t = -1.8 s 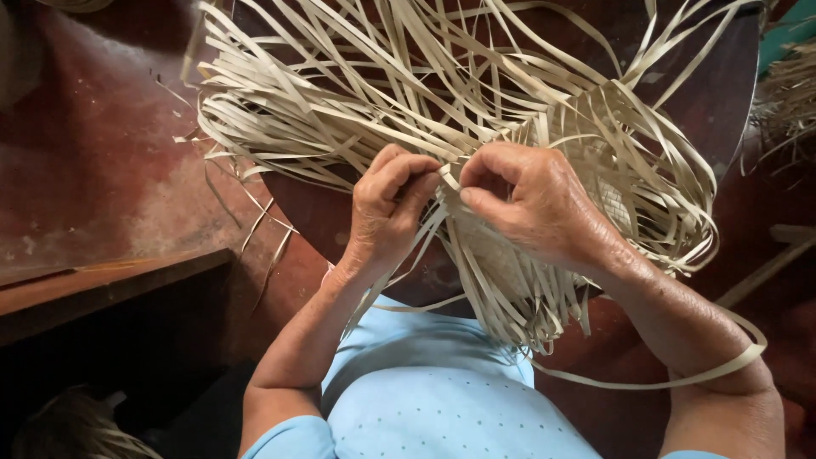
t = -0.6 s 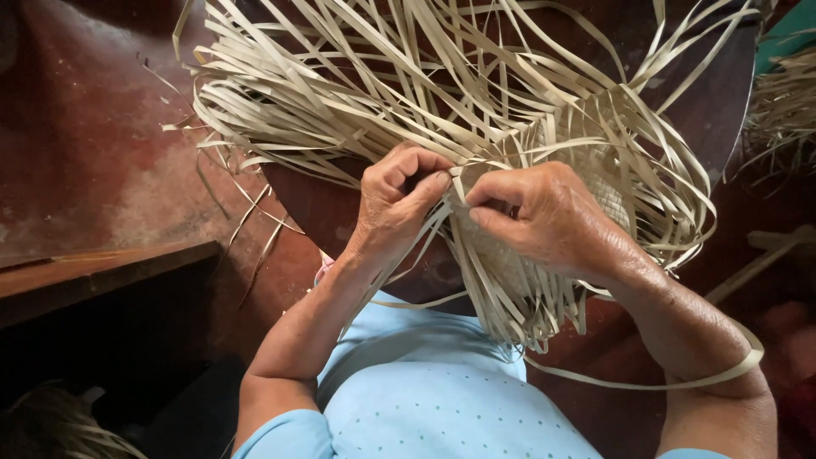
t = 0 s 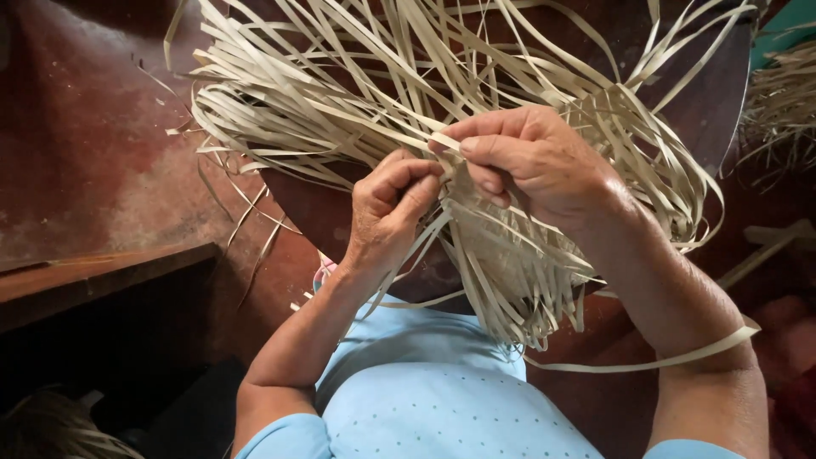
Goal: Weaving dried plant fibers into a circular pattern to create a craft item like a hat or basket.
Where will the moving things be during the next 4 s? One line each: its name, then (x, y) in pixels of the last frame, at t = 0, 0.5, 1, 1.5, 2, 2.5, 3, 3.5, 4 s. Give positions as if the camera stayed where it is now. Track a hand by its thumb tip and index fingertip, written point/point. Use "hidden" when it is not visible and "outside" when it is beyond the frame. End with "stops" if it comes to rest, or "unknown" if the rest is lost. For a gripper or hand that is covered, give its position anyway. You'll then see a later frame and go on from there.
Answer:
partly woven palm fiber piece: (507, 172) (512, 175) (509, 174) (519, 169) (524, 174) (533, 169) (529, 169) (512, 172) (518, 174)
left hand: (435, 177)/(445, 176) (445, 176)/(446, 178) (449, 172)/(446, 175) (460, 167)/(455, 180) (452, 174)/(430, 186) (450, 160)/(438, 162) (444, 152)/(419, 161) (437, 153)/(423, 158) (452, 157)/(439, 161)
right hand: (462, 149)/(434, 146) outside/(611, 3) (493, 142)/(511, 175) (483, 222)/(484, 242) (390, 140)/(382, 156) (716, 24)/(690, 49) (517, 265)/(533, 257) (485, 307)/(487, 310) (582, 190)/(573, 193)

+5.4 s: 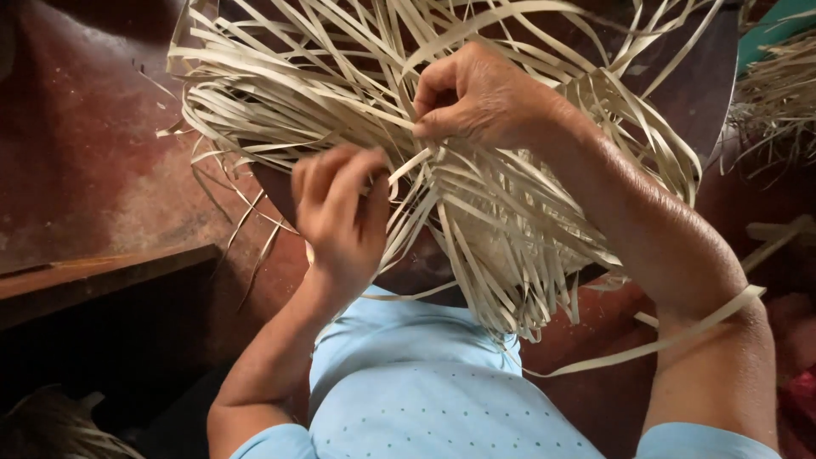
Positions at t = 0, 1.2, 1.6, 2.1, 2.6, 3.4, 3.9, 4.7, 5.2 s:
partly woven palm fiber piece: (491, 159) (512, 158) (515, 159) (513, 156) (515, 161) (513, 161) (513, 162) (502, 164) (506, 164)
left hand: (379, 172)/(380, 159) (454, 178)/(454, 172) (455, 201)/(451, 175) (381, 238)/(349, 231) (438, 196)/(438, 190) (447, 188)/(450, 184) (442, 192)/(448, 189) (434, 185)/(439, 190) (435, 188)/(434, 193)
right hand: (415, 133)/(422, 133) (485, 209)/(501, 205) (491, 203)/(504, 192) (486, 199)/(493, 189) (481, 209)/(492, 198) (470, 217)/(472, 213) (472, 198)/(438, 194) (647, 24)/(555, 54) (424, 174)/(435, 179)

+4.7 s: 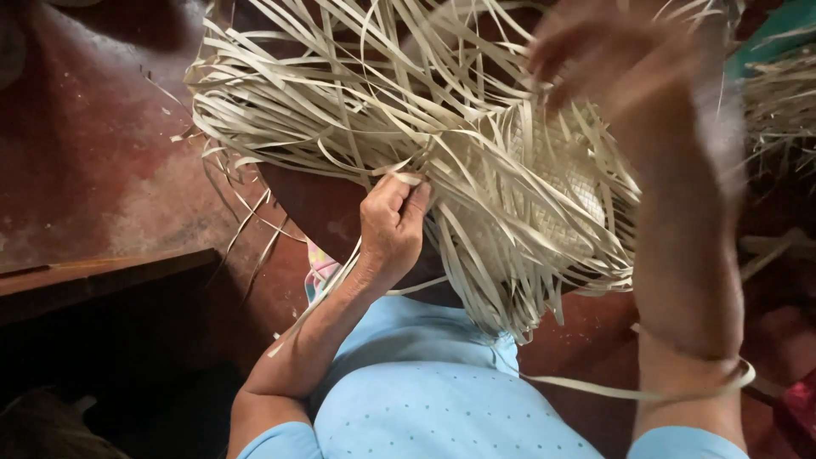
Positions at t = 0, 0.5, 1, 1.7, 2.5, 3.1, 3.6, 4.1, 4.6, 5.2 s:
partly woven palm fiber piece: (491, 166) (494, 165) (484, 167) (477, 167) (470, 171) (471, 170) (471, 168) stops
left hand: (425, 185)/(430, 191) (426, 188)/(425, 193) (415, 183)/(415, 197) (404, 165)/(397, 185) (408, 179)/(412, 173) (399, 189)/(401, 151) (410, 192)/(400, 166) (409, 184)/(396, 190) (407, 175)/(401, 169) (404, 163)/(400, 172)
right hand: (618, 34)/(535, 61) (414, 174)/(425, 179) (391, 132)/(431, 150) (540, 157)/(571, 118) (420, 174)/(422, 169) (417, 182)/(408, 170) (406, 177)/(393, 169) (404, 171)/(406, 177) (414, 170)/(407, 168) (408, 152)/(390, 163)

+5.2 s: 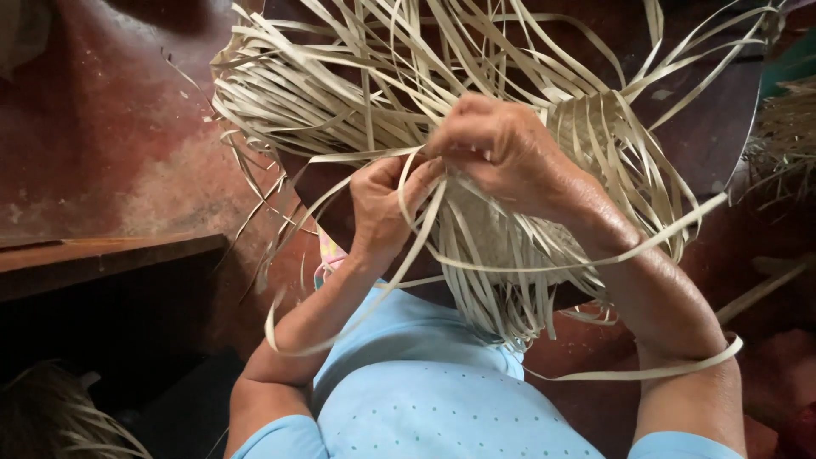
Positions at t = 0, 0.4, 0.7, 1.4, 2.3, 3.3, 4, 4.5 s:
left hand: (440, 164)/(435, 173) (426, 176)/(403, 197) (421, 195)/(409, 189) (243, 237)/(198, 278) (428, 180)/(426, 180) (429, 179)/(407, 201) (440, 176)/(435, 166) (441, 176)/(434, 162)
right hand: (447, 153)/(429, 163) (414, 137)/(410, 140) (412, 136)/(410, 138) (400, 132)/(415, 144) (390, 150)/(413, 167) (407, 145)/(423, 167) (454, 194)/(448, 192) (467, 196)/(479, 195)

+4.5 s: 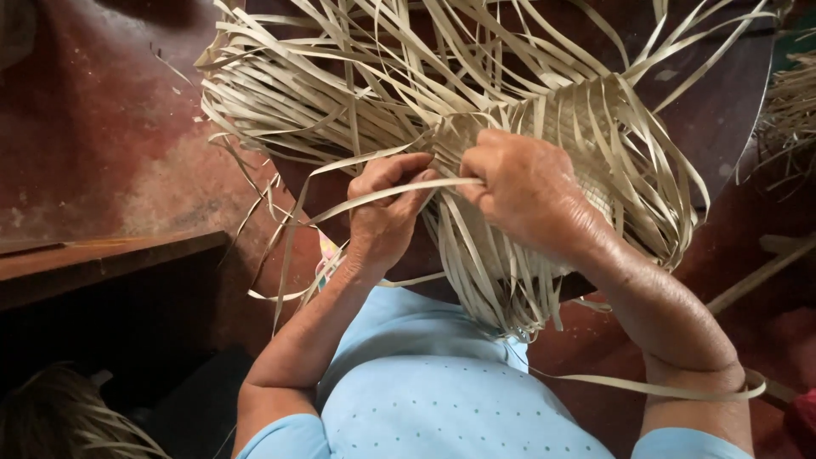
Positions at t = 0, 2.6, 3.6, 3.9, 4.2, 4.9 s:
left hand: (436, 172)/(429, 157) (429, 166)/(423, 172) (412, 181)/(409, 179) (421, 166)/(411, 157) (423, 168)/(409, 170) (414, 193)/(421, 181)
right hand: (465, 191)/(476, 189) (460, 213)/(494, 189) (491, 208)/(499, 209) (488, 214)/(504, 225) (484, 218)/(481, 200) (438, 161)/(437, 166)

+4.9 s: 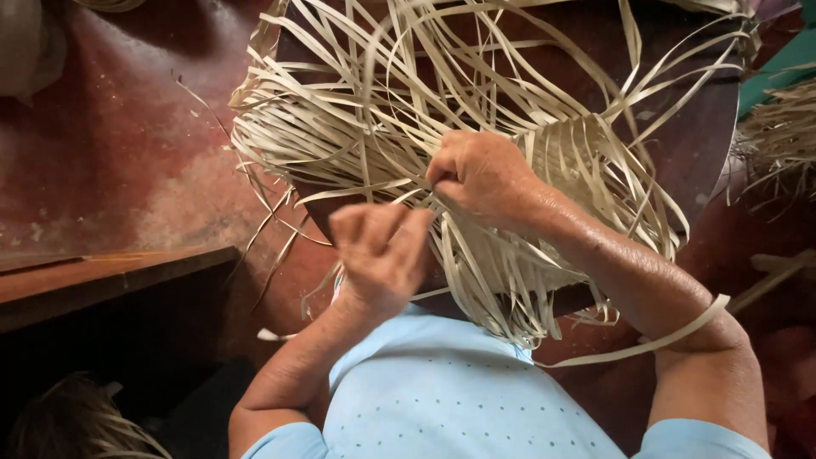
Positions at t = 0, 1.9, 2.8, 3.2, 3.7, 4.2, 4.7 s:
left hand: (418, 219)/(424, 209) (426, 247)/(428, 239) (426, 197)/(425, 196) (421, 198)/(425, 200) (424, 192)/(422, 201) (427, 188)/(424, 194) (428, 185)/(425, 199)
right hand: (440, 188)/(438, 193) (450, 194)/(454, 197) (443, 220)/(445, 230) (449, 210)/(431, 214) (440, 174)/(409, 179) (423, 176)/(448, 180) (455, 215)/(471, 208)

